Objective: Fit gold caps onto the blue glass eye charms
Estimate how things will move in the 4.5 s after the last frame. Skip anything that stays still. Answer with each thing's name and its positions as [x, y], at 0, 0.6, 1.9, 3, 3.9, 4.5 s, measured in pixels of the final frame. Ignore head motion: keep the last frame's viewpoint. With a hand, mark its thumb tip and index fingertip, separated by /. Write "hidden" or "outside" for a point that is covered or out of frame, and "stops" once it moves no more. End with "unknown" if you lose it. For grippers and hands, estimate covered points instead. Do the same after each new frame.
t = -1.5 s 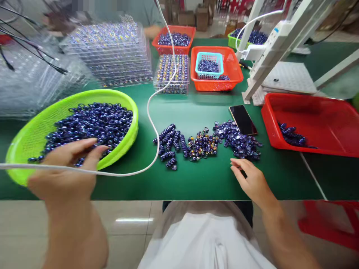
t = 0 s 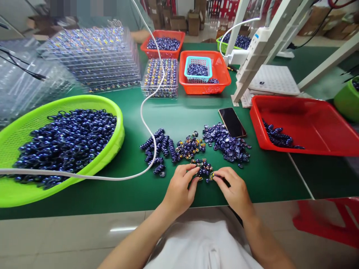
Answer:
blue and gold eye charm: [211, 176] [206, 184] [203, 187] [207, 189] [207, 185] [203, 181]
shiny blue ring piece: hidden hidden [165, 174] [203, 178] [206, 183] [202, 179]
left hand: [197, 178]/[202, 168] [207, 186]/[208, 183] [164, 176]/[167, 173] [207, 183]/[207, 176] [206, 188]/[212, 180] [202, 179]/[204, 175]
right hand: [216, 177]/[213, 175] [208, 190]/[203, 179] [208, 188]/[205, 190] [213, 191]/[210, 192] [209, 183]/[211, 187] [207, 181]/[206, 180]

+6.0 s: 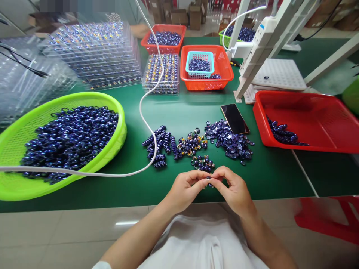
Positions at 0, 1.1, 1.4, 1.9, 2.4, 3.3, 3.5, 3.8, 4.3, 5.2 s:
small blue domed cap: hidden hidden hidden hidden hidden hidden hidden [245, 163] [218, 177] [207, 176]
left hand: [210, 181]/[213, 178] [208, 179]/[209, 176] [209, 181]/[211, 177] [206, 182]/[211, 177] [205, 184]/[211, 179] [206, 183]/[211, 182] [209, 184]/[214, 182] [207, 178]/[209, 176] [208, 174]/[206, 170] [202, 180]/[208, 173]
right hand: [212, 179]/[213, 181] [215, 185]/[213, 184] [214, 184]/[211, 183] [213, 183]/[210, 181] [212, 181]/[209, 182] [212, 181]/[210, 184] [218, 183]/[216, 186] [244, 164]/[245, 162] [222, 177]/[222, 177] [209, 178]/[207, 177]

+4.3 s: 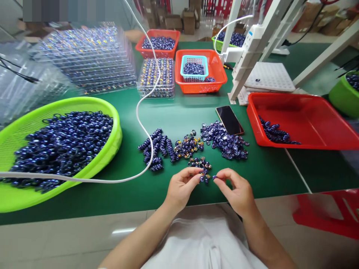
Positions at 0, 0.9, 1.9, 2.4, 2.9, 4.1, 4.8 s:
blue and gold eye charm: [204, 178] [202, 182] [204, 184] [203, 187] [202, 189] hidden hidden
small blue domed cap: [214, 178] [203, 178] [205, 181] [206, 182] [204, 187] hidden hidden
left hand: [204, 175]/[203, 172] [198, 182]/[204, 175] [199, 184]/[203, 178] [203, 182]/[203, 185] [210, 199]/[210, 179] [72, 148]/[48, 130] [205, 187]/[207, 181]
right hand: [218, 178]/[218, 178] [205, 180]/[203, 178] [208, 182]/[203, 178] [207, 185]/[202, 178] [206, 192]/[201, 190] [209, 174]/[208, 171] [209, 180]/[209, 179]

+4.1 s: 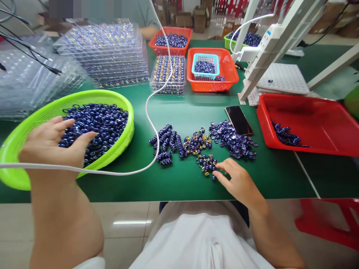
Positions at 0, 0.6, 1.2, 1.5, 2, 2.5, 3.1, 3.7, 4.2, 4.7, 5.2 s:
blue and gold eye charm: [214, 176] [216, 180] [212, 179] [212, 179] [213, 180] [214, 181] [209, 180] [211, 178] [210, 179] [211, 176] [207, 176]
shiny blue ring piece: hidden hidden hidden hidden [183, 156] [181, 159] [207, 171] [210, 177] [209, 179] [211, 175] hidden
left hand: [94, 137]/[75, 118] [214, 183]/[216, 177] [212, 179]/[212, 178] [213, 183]/[210, 177] [184, 160]/[184, 155] [182, 163]/[184, 158] [207, 174]/[208, 168] [210, 179]/[214, 174] [210, 180]/[213, 176] [213, 180]/[212, 172] [206, 173]/[206, 170]
right hand: [217, 171]/[216, 168] [218, 176]/[218, 176] [214, 183]/[211, 177] [216, 181]/[214, 179] [219, 182]/[218, 184] [218, 181]/[217, 184] [214, 183]/[211, 183] [216, 177]/[215, 181] [214, 178]/[215, 182] [213, 175]/[216, 178] [214, 179]/[213, 173]

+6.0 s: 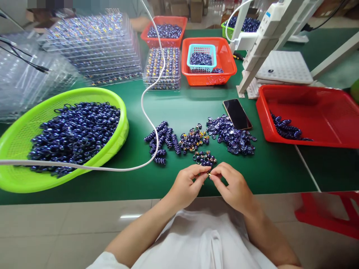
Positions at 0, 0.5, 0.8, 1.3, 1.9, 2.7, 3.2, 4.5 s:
blue and gold eye charm: [208, 176] [206, 178] [208, 178] [211, 179] [208, 178] [211, 179] [215, 182] [210, 178]
left hand: [208, 175]/[213, 171] [210, 174]/[210, 173] [211, 173]/[211, 172] [212, 175]/[213, 172] [209, 177]/[212, 173] [207, 179]/[212, 175] [211, 179]/[217, 177] [208, 175]/[211, 171]
right hand: [214, 176]/[213, 179] [214, 180]/[207, 177] [212, 186]/[202, 185] [218, 179]/[212, 174] [215, 178]/[209, 172] [214, 177]/[211, 178] [221, 174]/[218, 175] [215, 171]/[213, 165]

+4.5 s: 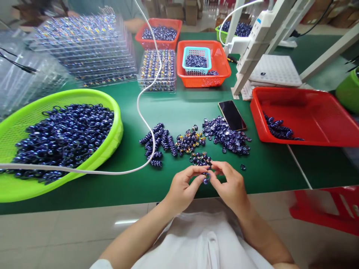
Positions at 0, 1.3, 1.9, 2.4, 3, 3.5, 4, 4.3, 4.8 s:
blue and gold eye charm: [206, 179] [206, 180] [206, 177] [204, 183] [204, 184] [193, 183] hidden hidden hidden
small blue domed cap: [208, 176] [206, 175] [206, 174] [208, 177] [206, 183] [195, 183] hidden hidden hidden
left hand: [205, 176]/[207, 173] [202, 179]/[208, 173] [205, 181]/[207, 172] [204, 177]/[203, 180] [210, 191]/[212, 180] [202, 191]/[200, 175] [79, 137]/[38, 125] [139, 147]/[126, 131] [204, 178]/[205, 166]
right hand: [212, 172]/[209, 167] [206, 174]/[204, 170] [210, 175]/[207, 172] [208, 180]/[205, 174] [207, 188]/[203, 185] [197, 187]/[190, 182] [217, 164]/[212, 159] [202, 170]/[202, 167] [210, 169]/[209, 169]

